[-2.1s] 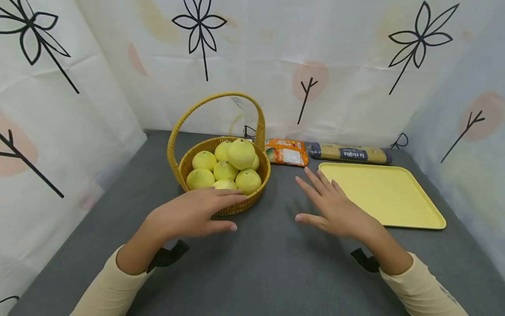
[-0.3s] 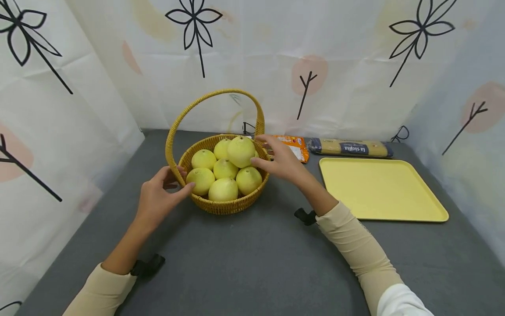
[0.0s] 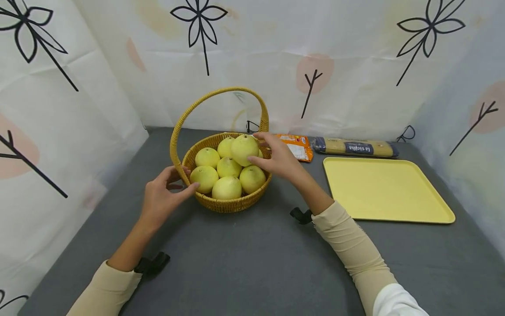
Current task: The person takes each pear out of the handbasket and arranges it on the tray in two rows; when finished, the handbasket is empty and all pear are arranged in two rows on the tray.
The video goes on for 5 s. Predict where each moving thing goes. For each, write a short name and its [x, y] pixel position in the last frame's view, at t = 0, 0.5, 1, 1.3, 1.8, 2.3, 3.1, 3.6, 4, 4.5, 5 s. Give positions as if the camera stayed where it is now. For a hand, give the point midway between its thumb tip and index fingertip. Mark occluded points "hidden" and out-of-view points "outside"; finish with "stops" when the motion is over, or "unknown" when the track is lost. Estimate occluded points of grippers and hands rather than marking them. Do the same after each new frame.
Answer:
yellow-green pear: [245, 150] [245, 150] [251, 150] [268, 148] [314, 134] [336, 138] [337, 158] stops
right hand: [249, 146] [246, 145] [250, 146] [267, 145] [314, 129] [337, 132] [337, 154] [336, 153] [336, 152] [316, 142] [263, 151]

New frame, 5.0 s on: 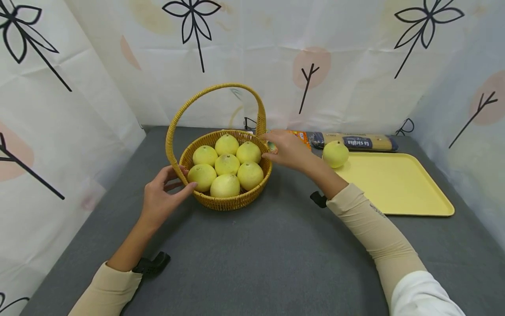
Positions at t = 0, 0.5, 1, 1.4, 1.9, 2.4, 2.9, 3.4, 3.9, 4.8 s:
yellow-green pear: [249, 154] [249, 154] [248, 153] [248, 147] [268, 138] [275, 149] [285, 157] [323, 159] [363, 149] [361, 153]
right hand: [260, 148] [247, 151] [246, 152] [247, 145] [267, 139] [273, 147] [283, 153] [324, 157] [363, 148] [363, 149]

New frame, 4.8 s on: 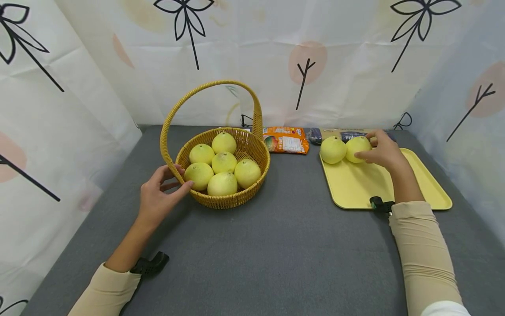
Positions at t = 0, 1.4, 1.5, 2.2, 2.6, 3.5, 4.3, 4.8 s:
yellow-green pear: [247, 173] [247, 173] [247, 173] [247, 173] [246, 172] [257, 158] [272, 160] [286, 163]
right hand: [361, 145] [298, 138] [285, 145] [241, 165] [240, 175] [250, 152] [271, 155] [287, 159]

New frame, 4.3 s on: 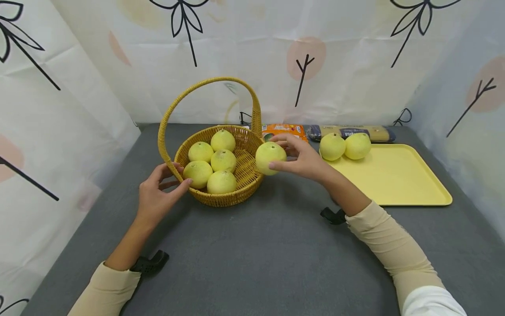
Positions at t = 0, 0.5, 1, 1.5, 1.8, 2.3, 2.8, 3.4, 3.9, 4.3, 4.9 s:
yellow-green pear: [271, 158] [285, 161] [320, 150] [364, 132] [389, 130] [388, 145] [382, 146] stops
right hand: [270, 153] [287, 157] [321, 146] [368, 126] [393, 123] [393, 138] [390, 143] [391, 142] [378, 125] [325, 127] [248, 139]

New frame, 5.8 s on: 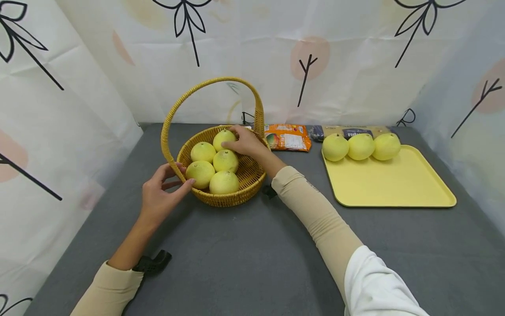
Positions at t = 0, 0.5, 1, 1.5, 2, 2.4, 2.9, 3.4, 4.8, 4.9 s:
yellow-green pear: [225, 140] [230, 141] [235, 142] [232, 140] [235, 136] [243, 142] [245, 145] [254, 146] [367, 117] [375, 115]
right hand: [224, 136] [227, 136] [231, 138] [229, 137] [233, 128] [240, 135] [241, 138] [252, 138] [372, 109] [381, 107]

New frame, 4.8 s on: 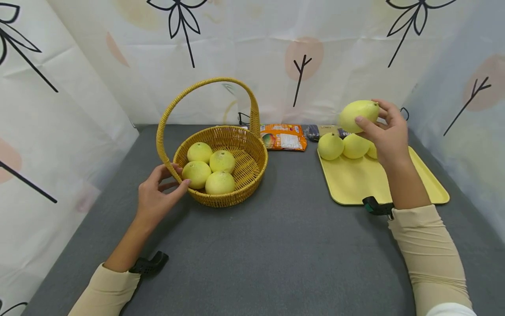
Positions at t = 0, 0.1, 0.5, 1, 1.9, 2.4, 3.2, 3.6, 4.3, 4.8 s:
yellow-green pear: [359, 116] [367, 114] [402, 115] [418, 134] [409, 146] stops
right hand: [365, 108] [374, 106] [409, 106] [424, 124] [416, 141] [426, 129] [337, 125] [287, 142] [227, 158] [219, 159]

